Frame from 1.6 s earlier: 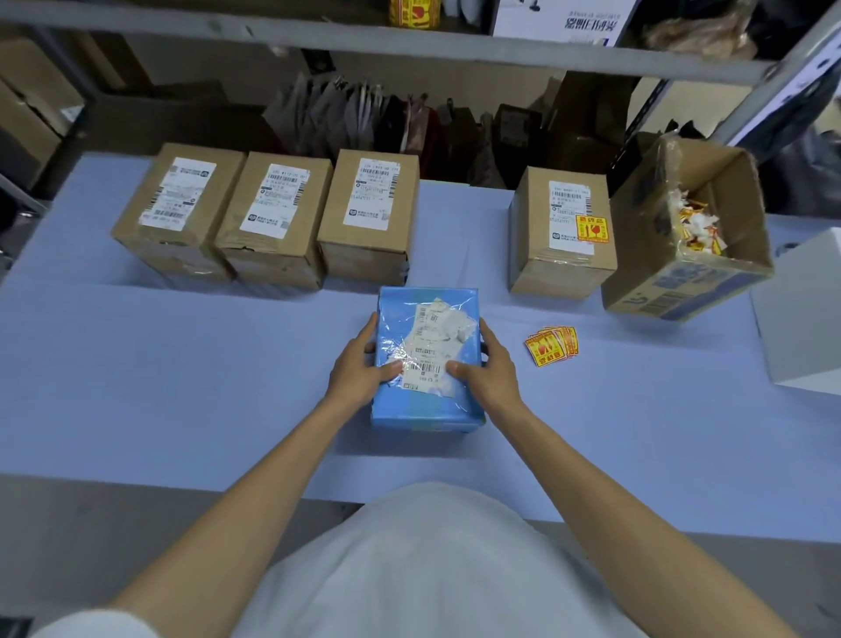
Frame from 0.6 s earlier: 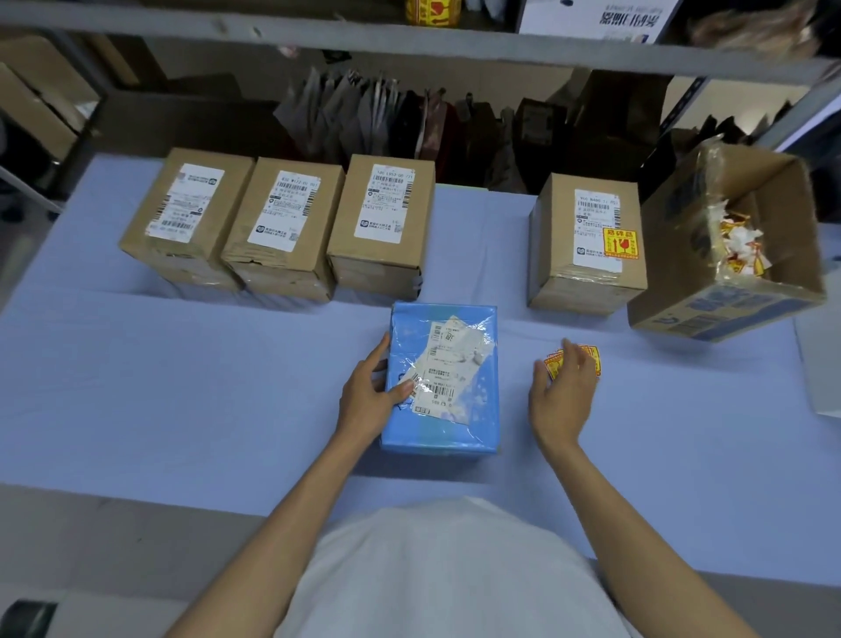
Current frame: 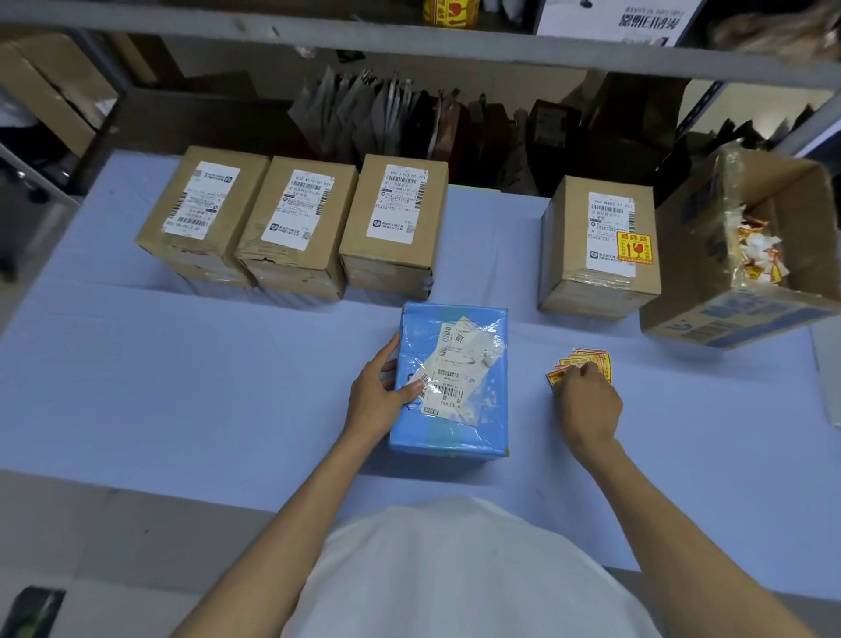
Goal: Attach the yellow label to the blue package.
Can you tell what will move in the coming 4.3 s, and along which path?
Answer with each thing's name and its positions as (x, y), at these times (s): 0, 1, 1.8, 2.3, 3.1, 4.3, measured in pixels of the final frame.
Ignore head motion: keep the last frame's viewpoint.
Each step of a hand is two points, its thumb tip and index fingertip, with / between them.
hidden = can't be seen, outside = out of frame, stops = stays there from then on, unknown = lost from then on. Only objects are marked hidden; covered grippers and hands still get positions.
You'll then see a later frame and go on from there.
yellow label: (568, 370) (486, 353) (482, 355) (484, 352) (490, 346) (472, 367)
left hand: (424, 381)/(399, 334) (471, 341)/(477, 329) (475, 344)/(474, 341) (465, 341)/(460, 340) (466, 356)/(471, 358) (465, 355)/(472, 358)
right hand: (580, 409)/(578, 401) (483, 353)/(492, 345) (500, 353)/(497, 344) (496, 350)/(498, 345) (506, 334)/(517, 322) (471, 354)/(474, 357)

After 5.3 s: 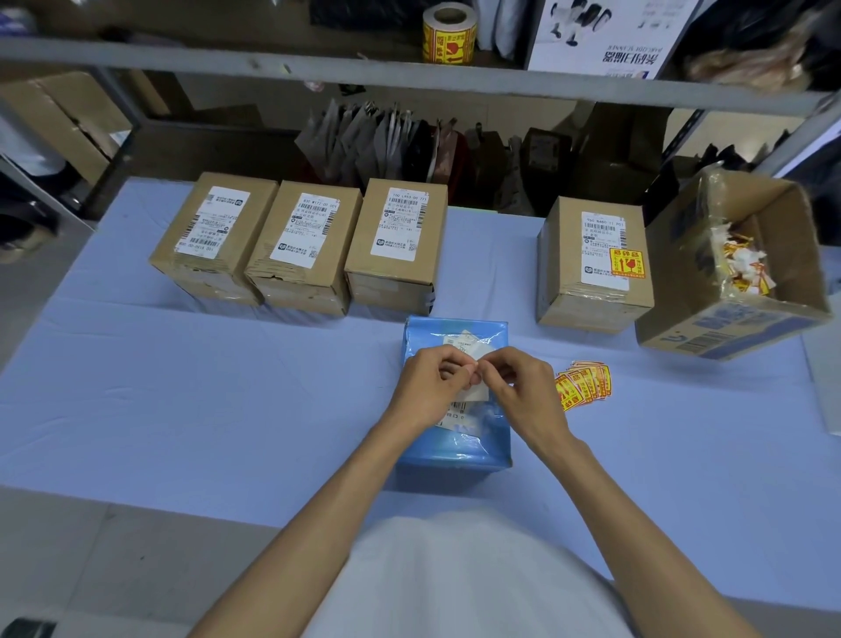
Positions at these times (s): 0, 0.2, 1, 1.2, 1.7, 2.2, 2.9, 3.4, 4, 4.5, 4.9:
yellow label: (476, 379) (475, 378) (476, 374) (476, 372) (475, 368) (471, 358) (481, 356) (474, 354) (479, 360) (474, 354) (475, 376)
white label backing paper: hidden hidden hidden hidden hidden (462, 361) (427, 353) (423, 350) (459, 366) (433, 355) hidden
left hand: (470, 366)/(474, 370) (473, 363)/(476, 367) (473, 358)/(474, 366) (471, 360)/(472, 364) (468, 348)/(471, 363) (463, 340)/(462, 358) (411, 344)/(406, 339) (437, 333)/(431, 361) (490, 365)/(476, 354) (457, 347)/(459, 347) (460, 369)/(451, 359)
right hand: (483, 362)/(478, 368) (482, 362)/(478, 364) (484, 360)/(476, 364) (493, 360)/(481, 364) (484, 359)/(477, 368) (486, 343)/(471, 361) (509, 358)/(500, 364) (502, 355)/(494, 360) (498, 357)/(493, 364) (498, 347)/(500, 348) (486, 373)/(496, 370)

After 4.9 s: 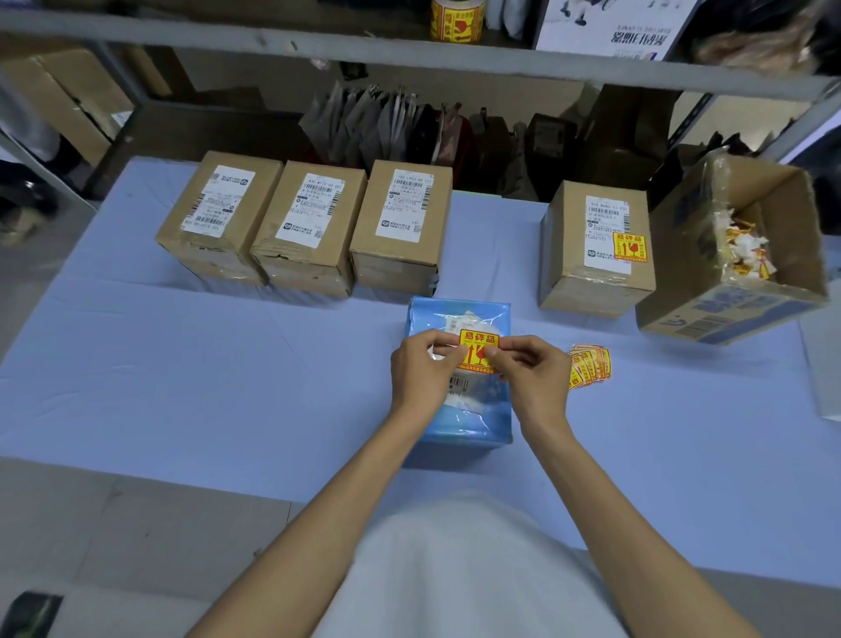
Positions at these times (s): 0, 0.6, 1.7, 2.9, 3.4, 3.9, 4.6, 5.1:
yellow label: (478, 351) (477, 378) (481, 387) stops
white label backing paper: hidden hidden hidden hidden hidden (458, 297) (498, 259) (530, 255)
left hand: (464, 346)/(454, 336) (463, 376)/(459, 376) (462, 383)/(445, 375) (480, 396)/(468, 383) (460, 377)/(444, 372) (461, 297)/(485, 296) (504, 265)/(504, 261) (528, 256)/(529, 254)
right hand: (489, 350)/(498, 347) (493, 381)/(490, 368) (502, 384)/(518, 364) (485, 389)/(486, 380) (508, 385)/(501, 379) (463, 321)/(461, 297) (510, 266)/(506, 250) (541, 244)/(536, 256)

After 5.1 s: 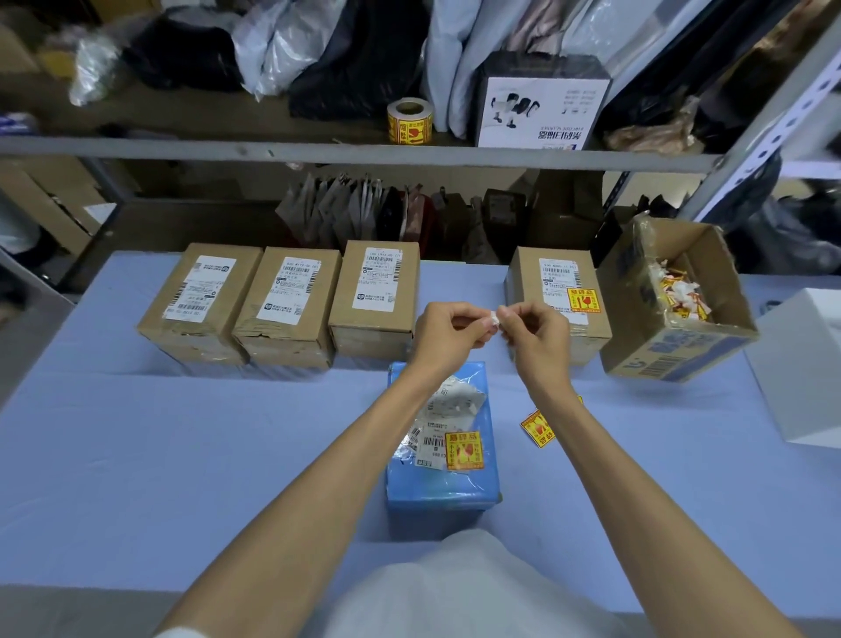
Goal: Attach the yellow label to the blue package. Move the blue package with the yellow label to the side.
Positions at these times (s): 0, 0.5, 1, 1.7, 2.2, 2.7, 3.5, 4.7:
blue package: (442, 434) (442, 434) (442, 434) (442, 434) (442, 434) (441, 435) (466, 421) (471, 300)
white label backing paper: (494, 318) (506, 320) (543, 317) hidden hidden hidden hidden hidden
left hand: (492, 320)/(493, 317) (505, 323)/(504, 320) (510, 322)/(548, 315) (661, 259)/(671, 251) (601, 289)/(604, 273) (415, 398)/(398, 366) (455, 447)/(421, 414) (452, 328)/(436, 310)
right hand: (502, 309)/(500, 319) (507, 319)/(506, 322) (552, 310)/(549, 306) (744, 280)/(725, 268) (653, 280)/(647, 275) (465, 407)/(482, 380) (479, 451)/(503, 412) (492, 327)/(515, 303)

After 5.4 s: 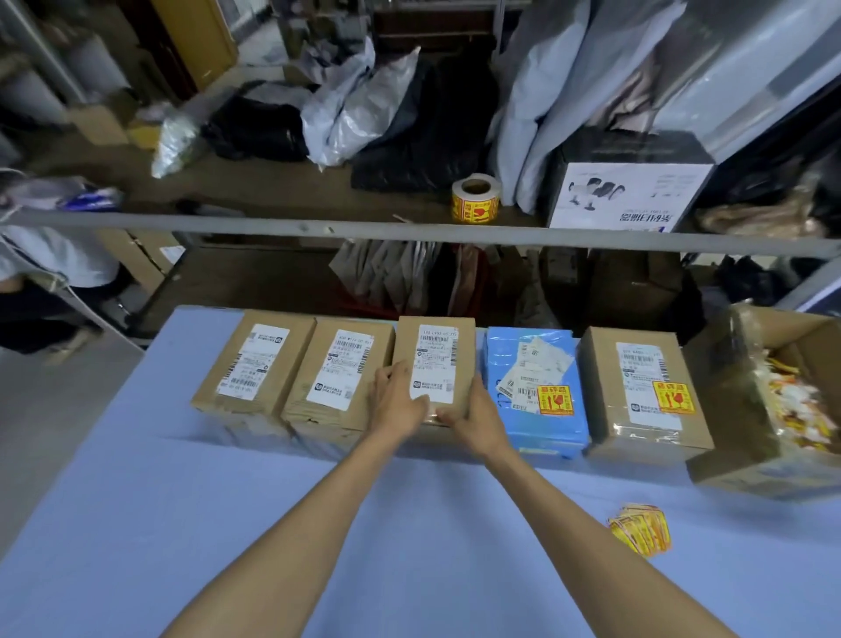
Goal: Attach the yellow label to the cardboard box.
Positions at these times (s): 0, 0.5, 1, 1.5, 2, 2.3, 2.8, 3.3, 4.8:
cardboard box with shipping label: (432, 375) (439, 476) (478, 548) (500, 545) (500, 544) (498, 545) (500, 543) (500, 557) (500, 557)
yellow label: hidden hidden hidden hidden hidden (607, 554) (610, 562) (532, 505) (533, 496)
left hand: (424, 398)/(408, 363) (424, 509)/(390, 467) (475, 603)/(433, 522) (488, 586)/(447, 501) (487, 581)/(450, 504) (484, 577)/(446, 509) (486, 576)/(447, 507) (515, 483)/(516, 476) (505, 502)/(507, 510)
right hand: (438, 414)/(460, 378) (455, 518)/(481, 475) (501, 613)/(524, 529) (519, 603)/(553, 516) (583, 553)/(594, 527) (592, 577)/(601, 551) (624, 548)/(613, 534) (531, 523)/(546, 500) (542, 495)/(561, 470)

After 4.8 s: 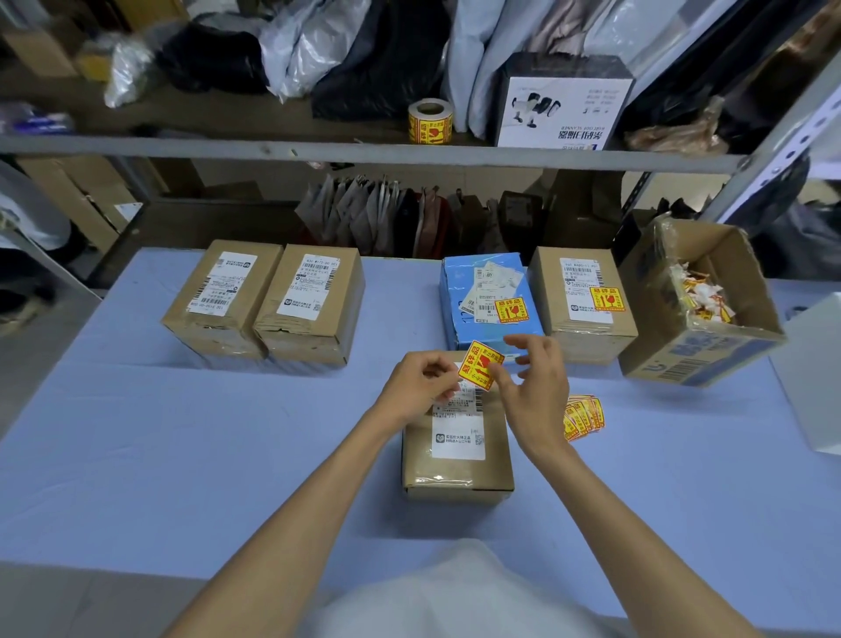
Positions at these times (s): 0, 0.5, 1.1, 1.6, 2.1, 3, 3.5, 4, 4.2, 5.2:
yellow label: (481, 364) (461, 366) (472, 381) (466, 378) (464, 386) (475, 365) (478, 361) (474, 356) (470, 353) (472, 344)
white label backing paper: hidden hidden hidden hidden hidden (468, 368) (460, 361) (421, 350) (425, 351) (448, 357)
left hand: (457, 372)/(459, 377) (458, 374)/(459, 375) (473, 367)/(473, 372) (470, 362)/(468, 369) (466, 366)/(466, 371) (473, 342)/(458, 356) (449, 346)/(448, 346) (424, 338)/(437, 348) (421, 350)/(436, 335) (472, 345)/(466, 346)
right hand: (489, 363)/(504, 341) (467, 373)/(464, 370) (475, 365)/(474, 370) (474, 362)/(467, 365) (469, 368)/(467, 375) (482, 349)/(479, 357) (490, 358)/(491, 358) (496, 355)/(496, 357) (489, 355)/(490, 356) (478, 353)/(469, 348)

